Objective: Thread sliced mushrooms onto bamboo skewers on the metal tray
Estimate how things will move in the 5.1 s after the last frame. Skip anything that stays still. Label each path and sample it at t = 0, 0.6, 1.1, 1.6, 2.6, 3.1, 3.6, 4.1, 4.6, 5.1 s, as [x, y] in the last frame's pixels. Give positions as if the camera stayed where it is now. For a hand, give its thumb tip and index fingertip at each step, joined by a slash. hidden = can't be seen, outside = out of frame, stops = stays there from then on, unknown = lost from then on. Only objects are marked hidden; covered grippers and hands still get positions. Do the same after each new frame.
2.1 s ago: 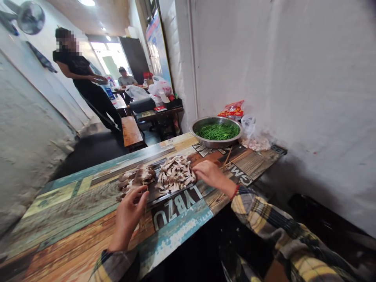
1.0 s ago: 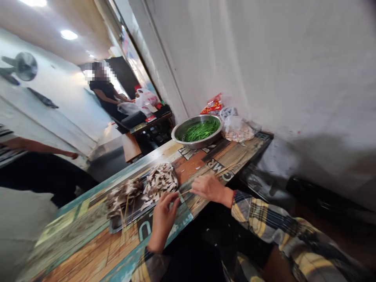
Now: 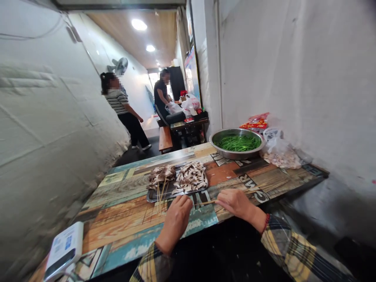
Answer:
bamboo skewer: [206, 203] [183, 193] [211, 199] [219, 200] [204, 182] [200, 183] stops
oyster mushroom slice: hidden hidden hidden [186, 189] [188, 173] [186, 174] [186, 174] [187, 174] [187, 175] [190, 177]
left hand: [191, 206]/[192, 211] [165, 223]/[164, 232] [200, 232]/[201, 239] [188, 192]/[189, 193] [186, 173]/[184, 171] [185, 173]/[184, 174] [185, 173]/[184, 173] [185, 173]/[184, 173] [186, 173]/[185, 173] [190, 174]/[186, 173]
right hand: [217, 202]/[223, 205] [233, 180]/[228, 178] [218, 182]/[214, 179] [211, 180]/[208, 181] [196, 174]/[193, 173] [195, 179]/[192, 179] [194, 181]/[188, 179] [194, 181]/[188, 179] [195, 182]/[189, 180] [194, 180]/[192, 182]

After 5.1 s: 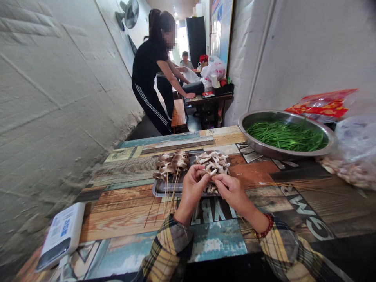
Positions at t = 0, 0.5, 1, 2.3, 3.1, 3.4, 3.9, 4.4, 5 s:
bamboo skewer: [229, 197] [227, 198] [227, 201] [240, 198] [227, 200] [226, 199] [224, 199] stops
oyster mushroom slice: [209, 175] [209, 178] [208, 178] [224, 168] [213, 178] [212, 179] [211, 181] stops
oyster mushroom slice: hidden hidden hidden [198, 170] [199, 172] [200, 172] [203, 176] stops
left hand: [211, 174]/[205, 169] [209, 172]/[209, 176] [209, 174]/[209, 178] [201, 172]/[199, 173] [200, 171]/[198, 169] [202, 172]/[201, 170] [200, 171]/[195, 167] [202, 171]/[202, 169] [199, 170]/[197, 170]
right hand: [215, 180]/[211, 182] [213, 182]/[211, 186] [213, 182]/[210, 187] [227, 172]/[223, 175] [215, 182]/[212, 186] [214, 182]/[212, 186] [212, 184]/[211, 189] stops

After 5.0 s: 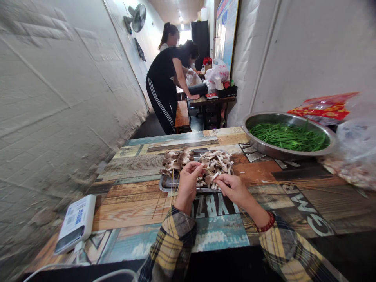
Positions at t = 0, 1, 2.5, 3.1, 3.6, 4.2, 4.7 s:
bamboo skewer: [226, 193] [226, 193] [227, 195] [237, 193] [241, 194] [240, 193] [236, 192]
oyster mushroom slice: [214, 178] [214, 176] [214, 176] [225, 168] [230, 165] [229, 165] [225, 168]
oyster mushroom slice: [206, 172] [209, 171] [211, 173] [222, 164] [227, 162] [227, 163] [223, 165]
left hand: [204, 166]/[202, 166] [208, 168]/[206, 170] [212, 171]/[209, 174] [202, 164]/[202, 164] [207, 172]/[210, 173] [209, 174]/[212, 176] [203, 165]/[201, 167]
right hand: [216, 181]/[214, 186] [217, 180]/[214, 184] [217, 179]/[215, 184] [226, 172]/[224, 177] [231, 168]/[228, 173] [229, 169]/[227, 174] [226, 172]/[224, 176]

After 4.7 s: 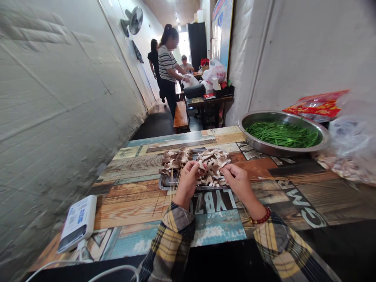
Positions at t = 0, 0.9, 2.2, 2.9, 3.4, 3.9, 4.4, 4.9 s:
bamboo skewer: [233, 188] [227, 188] [224, 190] [224, 191] [225, 190] [224, 190] [226, 192] [236, 189]
oyster mushroom slice: [222, 166] [217, 171] [214, 177] [214, 176] [214, 175] [213, 175] [215, 177] [226, 164]
oyster mushroom slice: [220, 163] [215, 168] [212, 174] [211, 174] [212, 173] [211, 173] [214, 174] [224, 162]
oyster mushroom slice: [200, 164] [201, 160] [202, 164] [204, 167] [208, 169] [208, 169] [211, 171] [223, 159]
left hand: [200, 163]/[199, 166] [201, 164]/[200, 161] [199, 164]/[198, 162] [203, 167]/[201, 165] [208, 170]/[207, 168] [206, 166]/[206, 169] [210, 168]/[210, 171] [210, 176]/[214, 175]
right hand: [223, 169]/[221, 174] [217, 175]/[217, 181] [215, 178]/[214, 184] [215, 179]/[215, 186] [215, 176]/[216, 184] [214, 177]/[214, 183] [216, 177]/[217, 184] [226, 166]/[226, 174]

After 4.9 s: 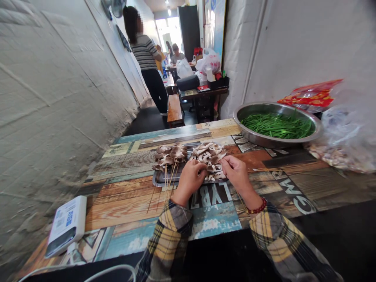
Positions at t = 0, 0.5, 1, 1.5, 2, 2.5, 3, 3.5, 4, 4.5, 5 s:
bamboo skewer: [231, 183] [231, 182] [222, 182] stops
oyster mushroom slice: [221, 158] [221, 159] [212, 166] [210, 170] [209, 171] [209, 172] [210, 172] [209, 171] [209, 170] stops
oyster mushroom slice: [219, 156] [219, 156] [210, 164] [208, 168] [207, 169] [207, 170] [207, 170] [207, 169] [207, 168] stops
oyster mushroom slice: [217, 154] [217, 154] [208, 161] [206, 165] [204, 167] [205, 168] [205, 168] [205, 167] [205, 166] stops
oyster mushroom slice: [204, 168] [199, 163] [195, 156] [197, 161] [195, 161] [194, 161] [195, 161] [196, 161] [202, 162] stops
left hand: [205, 171]/[209, 169] [200, 162]/[199, 163] [196, 160]/[193, 155] [198, 161]/[196, 160] [193, 159]/[190, 159] [192, 160]/[191, 159] [193, 160]/[192, 160] [196, 162]/[194, 161] [202, 164]/[201, 162] [203, 162]/[203, 168] [201, 161]/[202, 161]
right hand: [221, 160]/[221, 168] [219, 163]/[219, 170] [212, 171]/[214, 178] [211, 172]/[213, 179] [209, 174]/[212, 182] [210, 174]/[212, 182] [210, 174]/[212, 181] [210, 174]/[212, 181] [210, 171]/[213, 179] [210, 172]/[212, 180] [212, 170]/[214, 177]

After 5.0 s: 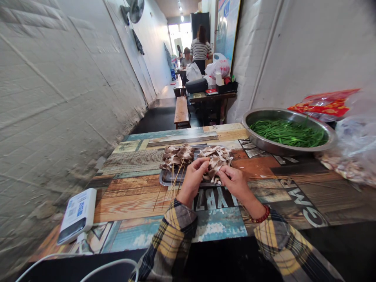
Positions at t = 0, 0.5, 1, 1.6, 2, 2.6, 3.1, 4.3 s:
bamboo skewer: [227, 186] [239, 183] [238, 186] [231, 184] [226, 186] [225, 186] [225, 187] [233, 184]
oyster mushroom slice: [218, 171] [232, 159] [229, 161] [222, 167] [217, 172] [216, 173] [216, 173] [224, 166]
oyster mushroom slice: [216, 168] [230, 157] [228, 158] [220, 164] [215, 170] [214, 171] [214, 170] [222, 163]
oyster mushroom slice: [214, 166] [228, 154] [226, 156] [218, 162] [213, 168] [212, 169] [212, 168] [219, 161]
oyster mushroom slice: [211, 163] [226, 153] [224, 154] [216, 160] [210, 165] [209, 166] [209, 166] [217, 160]
oyster mushroom slice: hidden hidden [209, 164] [204, 160] [202, 158] [202, 159] [204, 163] [214, 158]
left hand: [209, 162]/[210, 162] [208, 166]/[211, 165] [210, 172]/[213, 172] [204, 160]/[200, 160] [202, 160]/[199, 158] [201, 160]/[196, 157] [205, 163]/[200, 157] [204, 159]/[205, 159]
right hand: [219, 172]/[221, 180] [233, 162]/[230, 168] [229, 164]/[228, 171] [221, 170]/[222, 178] [217, 175]/[220, 183] [217, 175]/[220, 184] [216, 175]/[219, 183] [224, 168]/[224, 175]

